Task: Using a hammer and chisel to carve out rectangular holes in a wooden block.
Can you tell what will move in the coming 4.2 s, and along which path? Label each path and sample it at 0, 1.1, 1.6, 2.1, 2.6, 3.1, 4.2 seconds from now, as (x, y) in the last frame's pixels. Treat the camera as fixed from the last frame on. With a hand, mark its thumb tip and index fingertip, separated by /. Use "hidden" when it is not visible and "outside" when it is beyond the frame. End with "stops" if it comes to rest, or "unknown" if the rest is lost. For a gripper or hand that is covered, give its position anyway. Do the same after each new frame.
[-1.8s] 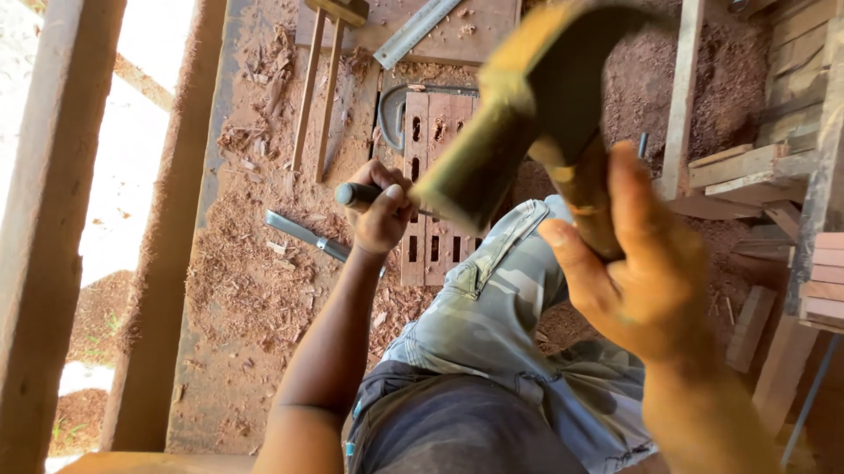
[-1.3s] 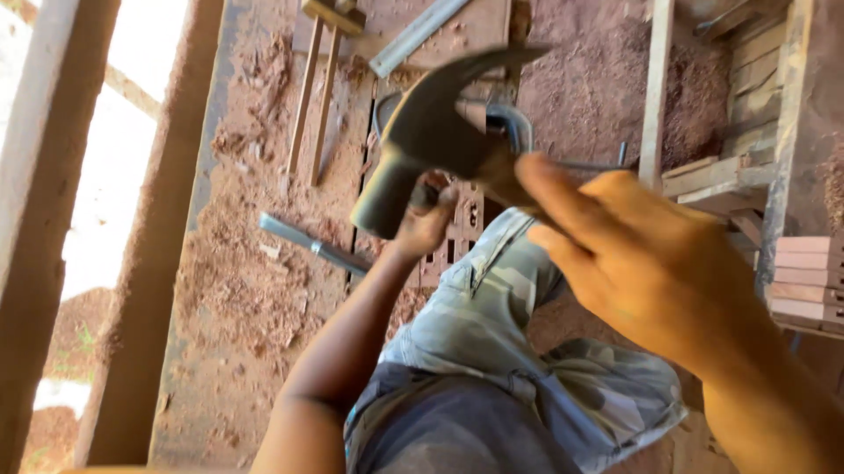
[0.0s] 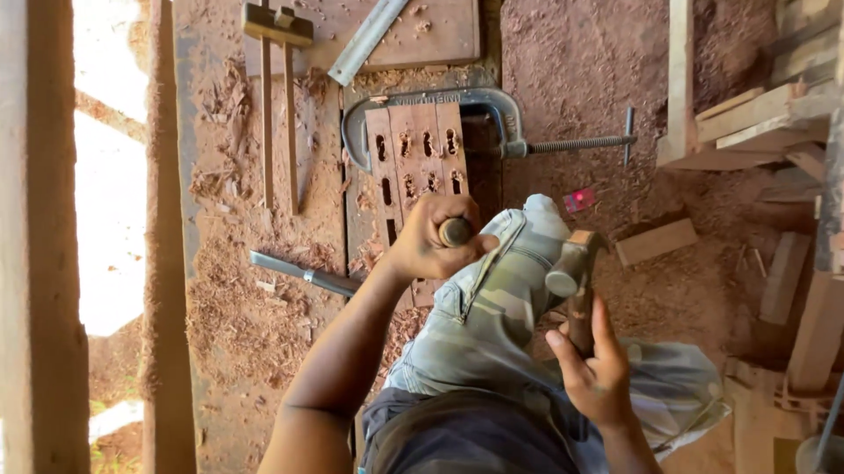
claw hammer with wooden handle: (580, 305) (536, 242) stops
narrow chisel with wooden handle: (454, 233) (340, 252) (396, 192) (396, 193) (394, 179) (399, 108) (401, 77)
left hand: (492, 244)/(461, 243) (311, 266)/(334, 239) (412, 170)/(405, 172) (413, 171)/(410, 169) (387, 161)/(395, 124) (387, 62)/(400, 40) (409, 6)/outside
right hand: (554, 337)/(584, 286) (512, 279)/(546, 229) (511, 281)/(544, 228) (511, 282)/(544, 229) (509, 281)/(544, 231) (511, 286)/(542, 232) (512, 289)/(544, 233)

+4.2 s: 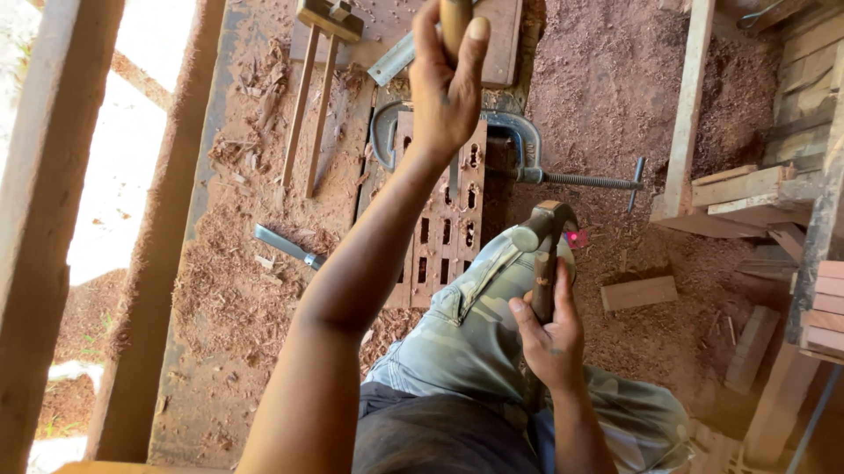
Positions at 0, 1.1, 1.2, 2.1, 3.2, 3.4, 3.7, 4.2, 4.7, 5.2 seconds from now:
narrow chisel with wooden handle: (455, 86) (460, 96) (460, 100) (470, 117) (470, 158) (469, 157) (473, 151) (474, 132) (426, 140) (474, 134)
left hand: (478, 24)/(475, 7) (482, 21)/(478, 24) (483, 31)/(475, 31) (495, 54)/(480, 52) (517, 141)/(486, 157) (515, 142)/(485, 160) (520, 134)/(495, 148) (518, 101)/(503, 110) (453, 102)/(442, 122) (514, 104)/(505, 106)

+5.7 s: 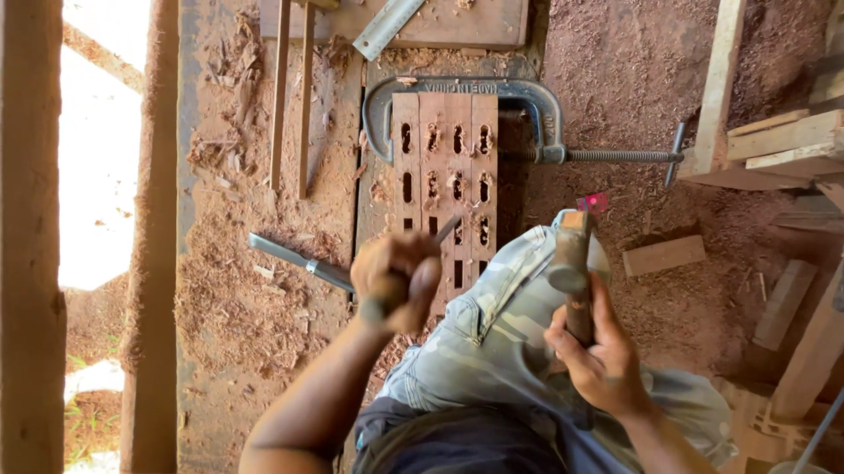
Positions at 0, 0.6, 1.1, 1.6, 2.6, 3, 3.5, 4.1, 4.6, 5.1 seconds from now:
claw hammer with wooden handle: (576, 300) (595, 301) (604, 314) (610, 310) (611, 306) (613, 312) (620, 340) (610, 287) outside outside
narrow chisel with wooden handle: (411, 266) (412, 251) (487, 259) (473, 243) (445, 227) (463, 228) (476, 234) (469, 227) (483, 207) (483, 197)
left hand: (430, 256)/(422, 275) (436, 280)/(419, 285) (548, 283)/(518, 291) (527, 261)/(505, 276) (479, 261)/(455, 260) (509, 251)/(483, 264) (531, 258)/(505, 270) (503, 211)/(477, 222) (521, 204)/(497, 216) (515, 189)/(504, 193)
right hand: (552, 335)/(580, 268) (560, 330)/(582, 280) (566, 343)/(569, 335) (570, 340)/(597, 294) (571, 337)/(616, 277) (563, 337)/(598, 287) (586, 382)/(594, 353) (594, 317)/(644, 269) outside (791, 319)/outside

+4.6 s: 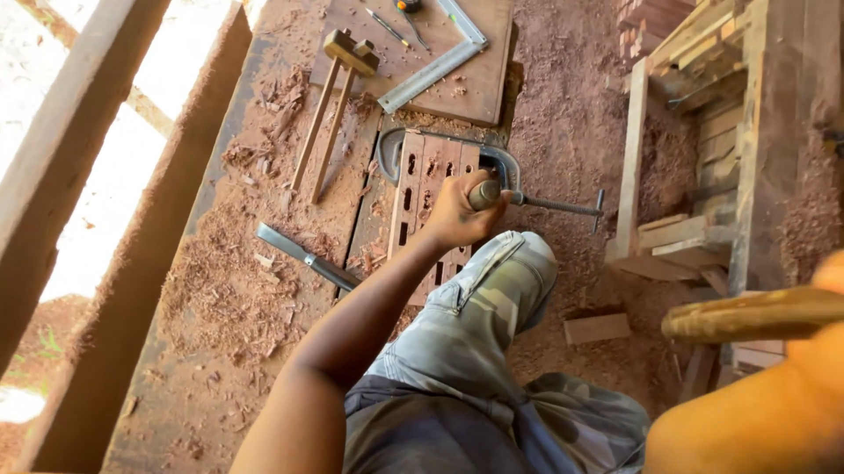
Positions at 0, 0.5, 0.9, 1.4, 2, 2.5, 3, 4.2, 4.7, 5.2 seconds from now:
claw hammer with wooden handle: (778, 313) (733, 217) (514, 233) (762, 294) (552, 259) (561, 256) (563, 253) (561, 263) stops
narrow chisel with wooden handle: (480, 199) (477, 202) (466, 212) (472, 201) (467, 213) (459, 295) (460, 147) (416, 183) (401, 184) (391, 187)
left hand: (507, 198)/(490, 206) (501, 197)/(493, 200) (499, 204)/(492, 198) (498, 202)/(489, 203) (501, 197)/(484, 221) (488, 337)/(470, 324) (489, 94)/(481, 112) (417, 164)/(417, 176) (396, 166)/(395, 170) (374, 162)/(373, 165)
right hand: (776, 309)/(815, 261) (685, 259)/(737, 231) (521, 269)/(527, 224) (670, 293)/(675, 281) (519, 279)/(561, 248) (532, 271)/(573, 242) (531, 269)/(573, 241) (533, 277)/(573, 246) stops

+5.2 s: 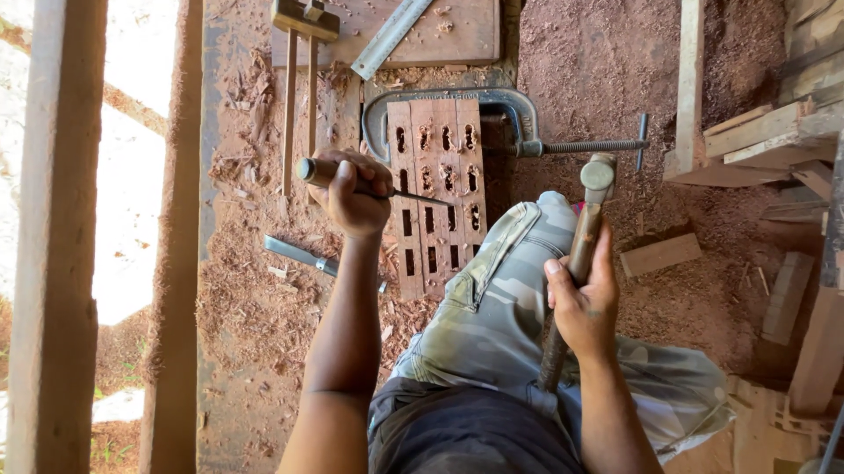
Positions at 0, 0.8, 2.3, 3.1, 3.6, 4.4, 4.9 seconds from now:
claw hammer with wooden handle: (585, 237) (428, 197) (553, 231) (565, 232) (564, 231) (572, 234) (565, 239)
narrow chisel with wooden handle: (367, 186) (390, 197) (454, 182) (452, 238) (333, 200) (368, 192) (368, 192)
wide chisel with dark handle and metal rings: (322, 263) (322, 263) (322, 263) (322, 263) (322, 263) (329, 257) (162, 187)
left hand: (339, 164)/(342, 166) (413, 174)/(424, 178) (492, 195)/(480, 201) (488, 224)/(470, 222) (337, 192)/(333, 180) (348, 280)/(360, 260) (49, 156)/(28, 158)
right hand: (550, 259)/(596, 210) (507, 237)/(479, 197) (524, 268)/(561, 220) (530, 262)/(576, 216) (531, 266)/(573, 218) (533, 265)/(579, 217) (536, 271)/(576, 221)

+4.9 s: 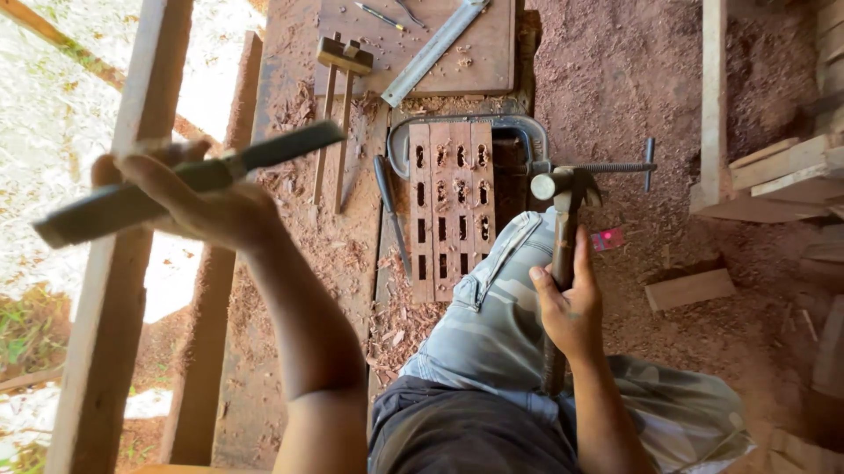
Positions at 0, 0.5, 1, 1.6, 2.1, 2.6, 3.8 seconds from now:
claw hammer with wooden handle: (564, 244) (566, 238) (566, 238) (565, 238) (525, 238) (515, 255) (557, 265)
wide chisel with dark handle and metal rings: (218, 174) (480, 186) (476, 200) (480, 201) (476, 195) (454, 218) (477, 193)
left hand: (141, 143)/(125, 146) (507, 201)/(509, 179) (513, 212)/(503, 206) (510, 212)/(506, 203) (507, 219)/(502, 202) (491, 225)/(486, 213) (515, 206)/(501, 202)
right hand: (538, 273)/(575, 228) (537, 267)/(577, 224) (538, 264)/(580, 219) (539, 263)/(578, 215) (527, 287)/(539, 235) (518, 292)/(527, 246) (530, 290)/(570, 249)

